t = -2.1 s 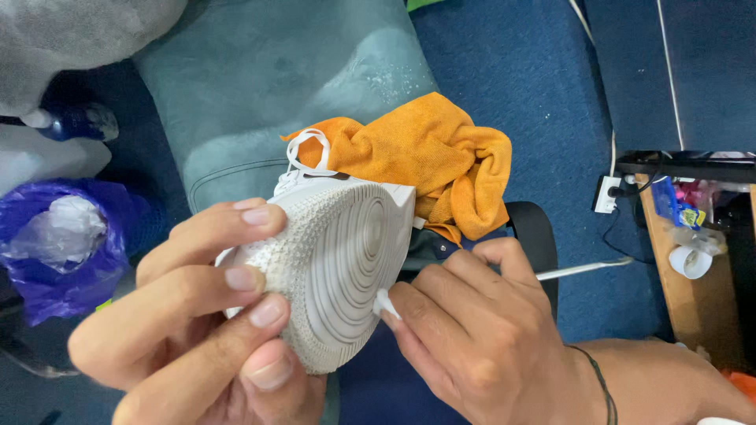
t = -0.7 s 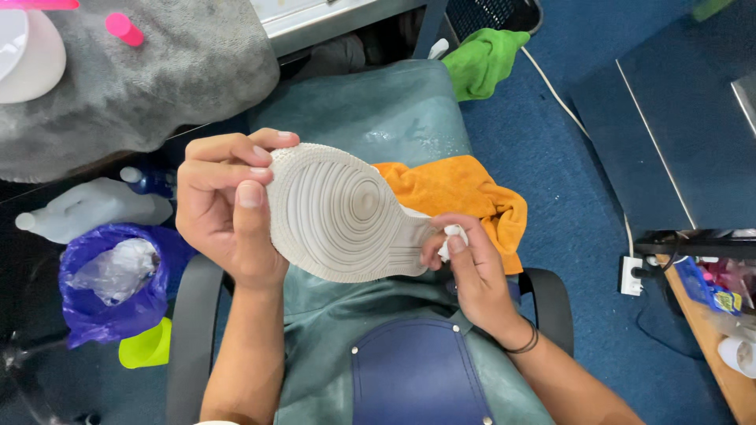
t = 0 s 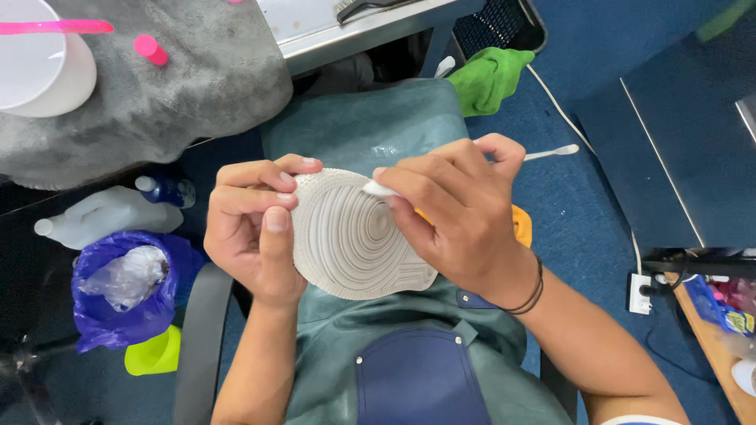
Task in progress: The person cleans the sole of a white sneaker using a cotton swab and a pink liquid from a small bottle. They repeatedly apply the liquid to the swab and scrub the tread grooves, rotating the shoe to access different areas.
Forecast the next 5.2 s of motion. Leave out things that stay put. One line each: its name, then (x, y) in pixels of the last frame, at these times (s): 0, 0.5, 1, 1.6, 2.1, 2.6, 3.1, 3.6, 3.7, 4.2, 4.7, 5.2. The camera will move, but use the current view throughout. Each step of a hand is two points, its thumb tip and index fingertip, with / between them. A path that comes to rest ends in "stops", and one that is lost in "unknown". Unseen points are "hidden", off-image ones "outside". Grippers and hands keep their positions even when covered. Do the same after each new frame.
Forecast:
white sneaker: (352, 234) (351, 235) (357, 242) (362, 240) (364, 239) (359, 233) (350, 225) (362, 224) (362, 223) (359, 221) (360, 223) (366, 213)
metal swab tool with white cotton tip: (490, 163) (480, 164) (485, 174) (485, 151) (494, 152) (501, 170) (484, 195) (431, 200) (420, 202) (427, 212) (485, 191) (499, 282)
left hand: (275, 210)/(281, 207) (281, 211)/(290, 208) (290, 221)/(299, 217) (295, 216)/(303, 217) (297, 212)/(306, 210) (307, 205)/(315, 204) (300, 198)/(311, 201) (293, 187)/(304, 189) (290, 187)/(301, 188) (293, 187)/(305, 191) (304, 193)/(313, 194) (300, 187)/(310, 189)
right hand: (395, 181)/(379, 178) (380, 178)/(373, 182) (383, 193)/(380, 198) (386, 180)/(384, 190) (397, 177)/(385, 188) (387, 225)/(381, 220) (378, 251)/(383, 246) (398, 209)/(395, 192) (404, 211)/(398, 183) (402, 203)/(396, 201) (387, 192)/(389, 201) (369, 259)/(380, 258)

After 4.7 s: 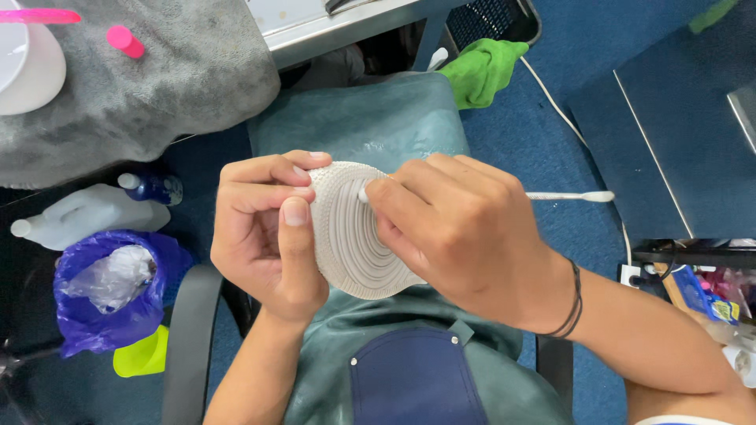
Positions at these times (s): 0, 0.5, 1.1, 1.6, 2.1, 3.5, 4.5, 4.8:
white sneaker: (354, 231) (362, 221) (359, 220) (363, 233) (368, 244) (376, 247) (336, 236) (334, 238)
metal swab tool with white cotton tip: (487, 195) (501, 291) (495, 272) (496, 192) (502, 200) (509, 205) (477, 204) (466, 196)
left hand: (294, 202)/(304, 201) (290, 195)/(300, 195) (277, 183)/(283, 183) (285, 205)/(289, 206) (305, 227)/(302, 230) (311, 235)/(310, 231) (236, 214)/(225, 202) (244, 218)/(231, 208)
right hand: (382, 196)/(385, 206) (364, 267)/(376, 266) (386, 265)/(399, 264) (406, 181)/(398, 194) (393, 196)/(399, 205) (401, 195)/(414, 219) (395, 200)/(397, 205) (371, 188)/(378, 201)

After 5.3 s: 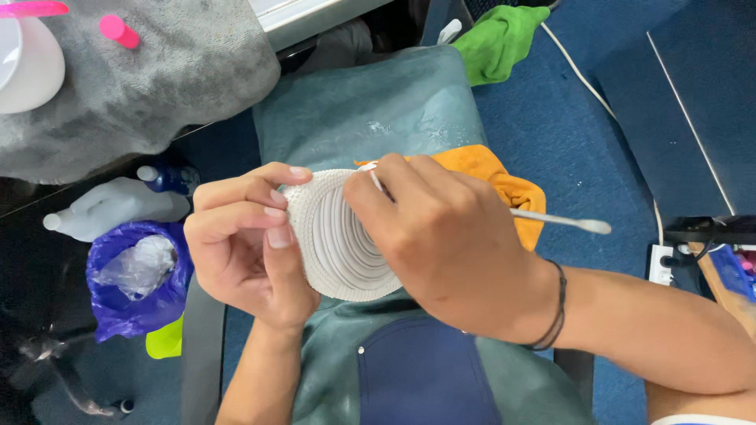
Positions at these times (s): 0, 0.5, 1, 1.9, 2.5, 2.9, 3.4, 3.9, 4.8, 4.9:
white sneaker: (337, 236) (356, 241) (357, 230) (340, 223) (337, 208) (344, 186) (366, 199) (378, 201) (381, 212) (376, 210)
metal swab tool with white cotton tip: (487, 207) (471, 132) (478, 177) (471, 155) (482, 179) (503, 121) (503, 110) (511, 115) (537, 157) (530, 162)
left hand: (274, 225)/(270, 219) (263, 236)/(255, 227) (253, 216)/(235, 208) (258, 203)/(240, 195) (265, 179)/(239, 171) (283, 143)/(264, 141) (288, 153)/(260, 148) (295, 157)/(284, 147) (305, 175)/(300, 171) (307, 175)/(294, 168)
right hand: (391, 188)/(382, 205) (458, 124)/(433, 123) (479, 160)/(458, 159) (362, 165)/(357, 178) (377, 222)/(376, 242) (395, 153)/(391, 186) (391, 137)/(385, 161) (391, 138)/(404, 154) (413, 169)/(404, 190) (416, 176)/(408, 204)

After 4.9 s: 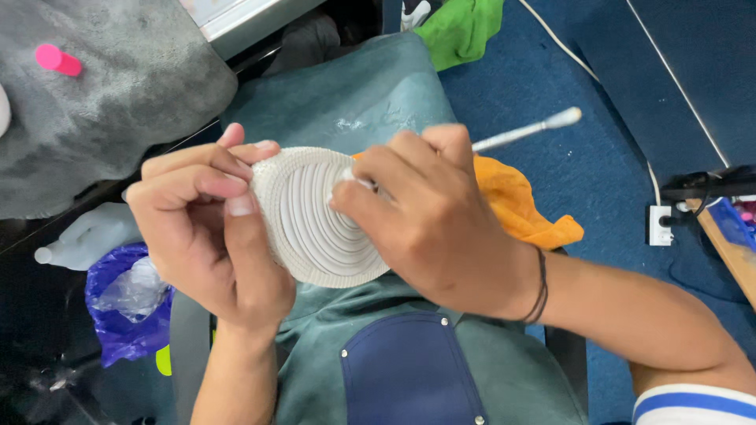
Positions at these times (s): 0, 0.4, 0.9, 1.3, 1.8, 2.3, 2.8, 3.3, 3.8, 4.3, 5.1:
white sneaker: (317, 217) (317, 216) (317, 209) (265, 219) (257, 207) (315, 187) (336, 178) (338, 186) (347, 192) (362, 200) (375, 203)
metal swab tool with white cotton tip: (471, 149) (470, 127) (464, 218) (416, 157) (373, 164) (416, 136) (409, 116) (448, 125) (420, 134) (478, 91) (520, 71)
left hand: (234, 192)/(222, 186) (233, 189)/(223, 182) (224, 187)/(217, 179) (125, 187)/(110, 174) (143, 108)/(149, 101) (243, 66)/(244, 57) (263, 58)/(280, 62) (261, 70)/(282, 69) (263, 76)/(286, 76) (293, 87)/(314, 85) (305, 99)/(328, 98)
right hand: (358, 177)/(354, 206) (363, 156)/(349, 185) (352, 256)/(364, 250) (365, 174)/(373, 174) (369, 166)/(370, 164) (417, 135)/(394, 130) (407, 115)/(401, 110) (447, 111)/(426, 133) (417, 138)/(400, 122) (368, 117)/(365, 127) (413, 92)/(387, 117)

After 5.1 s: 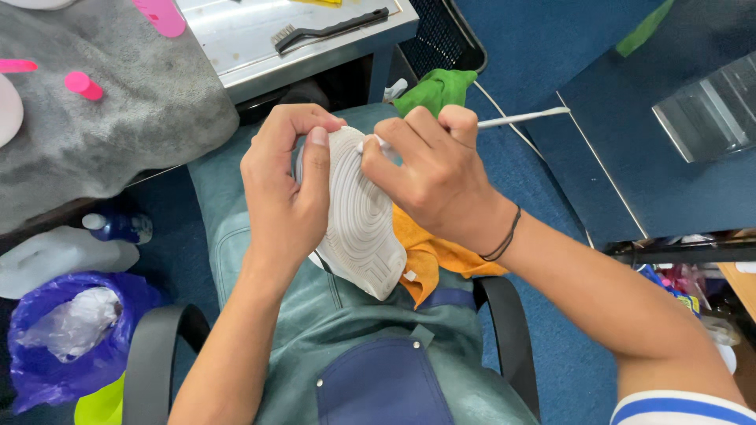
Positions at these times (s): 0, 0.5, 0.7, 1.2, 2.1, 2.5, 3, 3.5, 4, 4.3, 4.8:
metal swab tool with white cotton tip: (472, 126) (483, 130) (470, 136) (470, 148) (468, 131) (487, 142) (485, 127) (474, 139) (479, 157) (472, 163) (476, 151)
left hand: (316, 128)/(332, 131) (317, 128)/(338, 131) (322, 125)/(344, 128) (327, 130)/(344, 133) (326, 130)/(345, 133) (329, 135)/(345, 138) (314, 131)/(333, 136) (317, 132)/(334, 140) (322, 134)/(338, 141) (316, 137)/(333, 141) (315, 133)/(332, 140)
right hand: (396, 133)/(375, 150) (395, 139)/(392, 154) (389, 150)/(379, 159) (387, 143)/(381, 158) (392, 142)/(376, 156) (394, 147)/(395, 168) (403, 138)/(397, 149) (397, 149)/(376, 158) (389, 158)/(377, 168) (380, 169)/(367, 181) (380, 156)/(370, 164)

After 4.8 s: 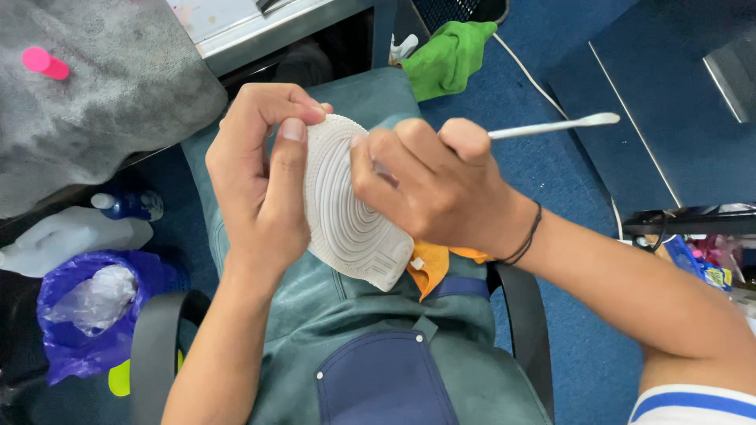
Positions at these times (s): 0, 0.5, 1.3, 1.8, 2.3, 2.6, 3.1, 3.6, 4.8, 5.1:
white sneaker: (348, 210) (353, 209) (330, 205) (332, 206) (336, 212) (339, 211) (346, 214) (331, 204) (252, 259) (277, 251)
metal swab tool with white cotton tip: (489, 135) (487, 126) (460, 118) (456, 116) (469, 102) (522, 105) (498, 131) (454, 184) (407, 197) (430, 197)
left hand: (290, 122)/(314, 127) (294, 125)/(315, 129) (250, 136)/(277, 131) (255, 133)/(281, 132) (264, 139)/(290, 142) (268, 141)/(296, 142) (284, 146)/(309, 149) (274, 144)/(302, 145) (129, 234)/(173, 211) (149, 232)/(174, 216)
right hand: (373, 144)/(362, 153) (394, 128)/(381, 142) (355, 141)/(363, 150) (356, 139)/(362, 153) (367, 131)/(367, 151) (406, 127)/(408, 140) (387, 154)/(373, 172) (344, 242)/(354, 249) (403, 193)/(386, 186) (430, 189)/(426, 190)

